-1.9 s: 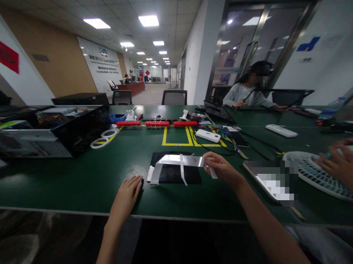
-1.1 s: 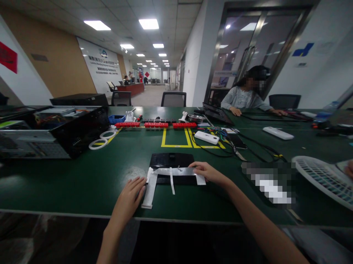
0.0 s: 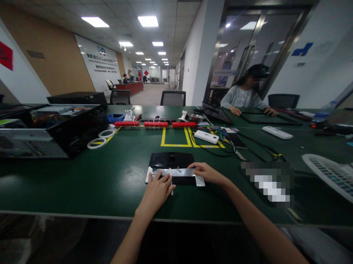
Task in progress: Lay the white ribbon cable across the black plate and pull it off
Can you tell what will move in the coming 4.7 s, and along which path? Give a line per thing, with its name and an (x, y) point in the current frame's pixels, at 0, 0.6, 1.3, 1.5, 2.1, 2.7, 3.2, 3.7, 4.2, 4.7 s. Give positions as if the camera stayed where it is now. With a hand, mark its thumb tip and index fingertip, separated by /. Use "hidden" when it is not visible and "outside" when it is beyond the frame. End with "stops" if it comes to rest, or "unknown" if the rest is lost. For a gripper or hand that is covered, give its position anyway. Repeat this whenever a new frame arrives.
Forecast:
white ribbon cable: (170, 172) (170, 173) (170, 172) (173, 163) (215, 137) (212, 138) (205, 132) (179, 182) (170, 172) (170, 173)
left hand: (174, 186)/(175, 178) (174, 185)/(175, 178) (144, 185)/(147, 178) (144, 185)/(147, 179) (143, 185)/(146, 179) (142, 185)/(144, 178) (139, 183)/(141, 176) (132, 181)/(136, 175) (153, 185)/(157, 176) (174, 188)/(173, 176)
right hand: (192, 172)/(188, 170) (193, 173)/(188, 171) (192, 171)/(188, 170) (196, 164)/(193, 162) (226, 151)/(231, 149) (224, 151)/(226, 146) (218, 150)/(218, 143) (204, 173)/(197, 170) (192, 171)/(187, 169) (192, 172)/(186, 170)

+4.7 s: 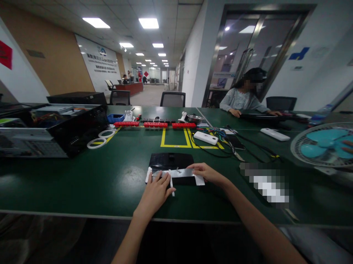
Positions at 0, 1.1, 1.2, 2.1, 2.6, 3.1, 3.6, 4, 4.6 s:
white ribbon cable: (170, 173) (169, 174) (169, 174) (170, 174) (189, 140) (217, 135) (212, 139) (217, 136) (192, 136)
left hand: (174, 188)/(173, 176) (175, 189)/(172, 176) (175, 188)/(172, 176) (196, 199)/(200, 186) (188, 211)/(196, 197) (147, 189)/(151, 181) (143, 190)/(146, 183) stops
right hand: (191, 172)/(186, 170) (192, 173)/(186, 171) (192, 173)/(187, 171) (191, 171)/(187, 170) (207, 154)/(207, 149) (228, 152)/(233, 152) (225, 155)/(229, 153) (223, 148)/(227, 145) (211, 152)/(211, 148)

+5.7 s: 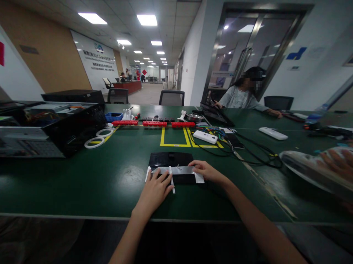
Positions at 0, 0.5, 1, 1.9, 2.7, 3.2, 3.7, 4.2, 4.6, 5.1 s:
white ribbon cable: (170, 170) (170, 170) (170, 171) (170, 171) (218, 131) (223, 132) (203, 132) (194, 160) (176, 164) (171, 167)
left hand: (172, 186)/(173, 175) (173, 185)/(173, 176) (174, 185)/(174, 176) (143, 187)/(145, 181) (143, 187)/(145, 180) (142, 187)/(145, 180) (142, 187)/(145, 180) (142, 187)/(145, 180) (142, 187)/(145, 181) (144, 192)/(148, 189)
right hand: (192, 170)/(188, 168) (192, 171)/(188, 169) (192, 171)/(188, 169) (192, 170)/(188, 168) (228, 146)/(230, 142) (232, 146)/(235, 143) (219, 148)/(220, 143) (215, 161)/(213, 158) (198, 166)/(196, 163) (194, 168)/(189, 166)

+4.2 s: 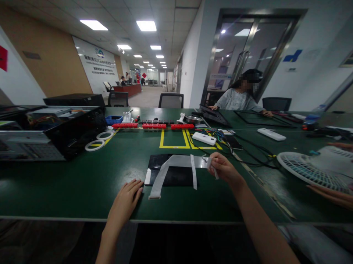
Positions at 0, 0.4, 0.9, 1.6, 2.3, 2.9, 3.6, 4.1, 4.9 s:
white ribbon cable: (192, 161) (175, 166) (170, 169) (169, 173) (169, 173) (169, 173) (169, 170) (202, 131) (211, 131)
left hand: (142, 189)/(145, 182) (141, 189)/(144, 183) (143, 194)/(147, 190) (163, 189)/(165, 177) (172, 188)/(174, 178) (172, 187)/(174, 178) (155, 181)/(158, 173) (138, 190)/(141, 184) (138, 191)/(141, 184)
right hand: (212, 162)/(210, 160) (196, 167)/(194, 165) (192, 169)/(188, 167) (191, 172)/(186, 170) (190, 172)/(186, 170) (191, 172)/(186, 170) (191, 169)/(187, 167) (217, 149)/(220, 145) (221, 147)/(225, 142)

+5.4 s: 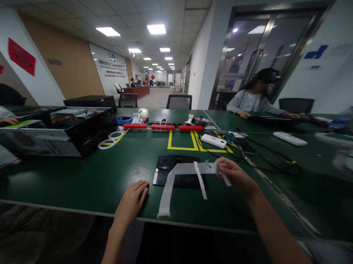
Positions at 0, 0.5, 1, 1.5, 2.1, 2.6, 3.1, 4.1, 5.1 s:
white ribbon cable: (196, 168) (178, 173) (177, 174) (177, 175) (177, 175) (177, 175) (177, 174) (233, 140) (189, 169)
left hand: (147, 190)/(150, 183) (147, 189)/(150, 183) (172, 188)/(176, 177) (180, 190)/(182, 178) (180, 189)/(182, 179) (158, 183)/(160, 177) (147, 189)/(150, 184) stops
right hand: (219, 167)/(216, 165) (200, 173)/(196, 171) (199, 174)/(195, 172) (199, 175)/(194, 173) (199, 175)/(194, 173) (199, 175)/(195, 173) (199, 174)/(195, 172) (244, 152)/(248, 151) (214, 169)/(210, 165)

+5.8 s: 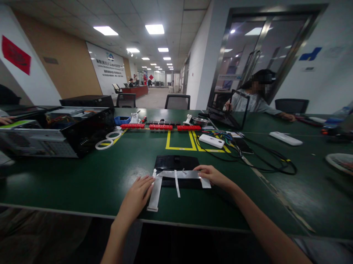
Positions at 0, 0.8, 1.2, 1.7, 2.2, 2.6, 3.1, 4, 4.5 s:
white ribbon cable: (176, 174) (175, 175) (175, 175) (176, 175) (176, 175) (175, 174) (203, 138) (222, 140) (202, 142)
left hand: (153, 187)/(157, 180) (179, 193)/(180, 179) (179, 190)/(180, 180) (178, 190)/(178, 175) (150, 181)/(153, 174) (147, 182)/(150, 175) (148, 184)/(152, 178) (149, 185)/(152, 180) (147, 183)/(150, 177)
right hand: (197, 174)/(194, 172) (197, 175)/(193, 173) (197, 175)/(193, 173) (197, 175)/(193, 173) (197, 175)/(193, 173) (197, 174)/(193, 172) (219, 154)/(220, 150) (231, 151)/(234, 148) (223, 158)/(222, 153)

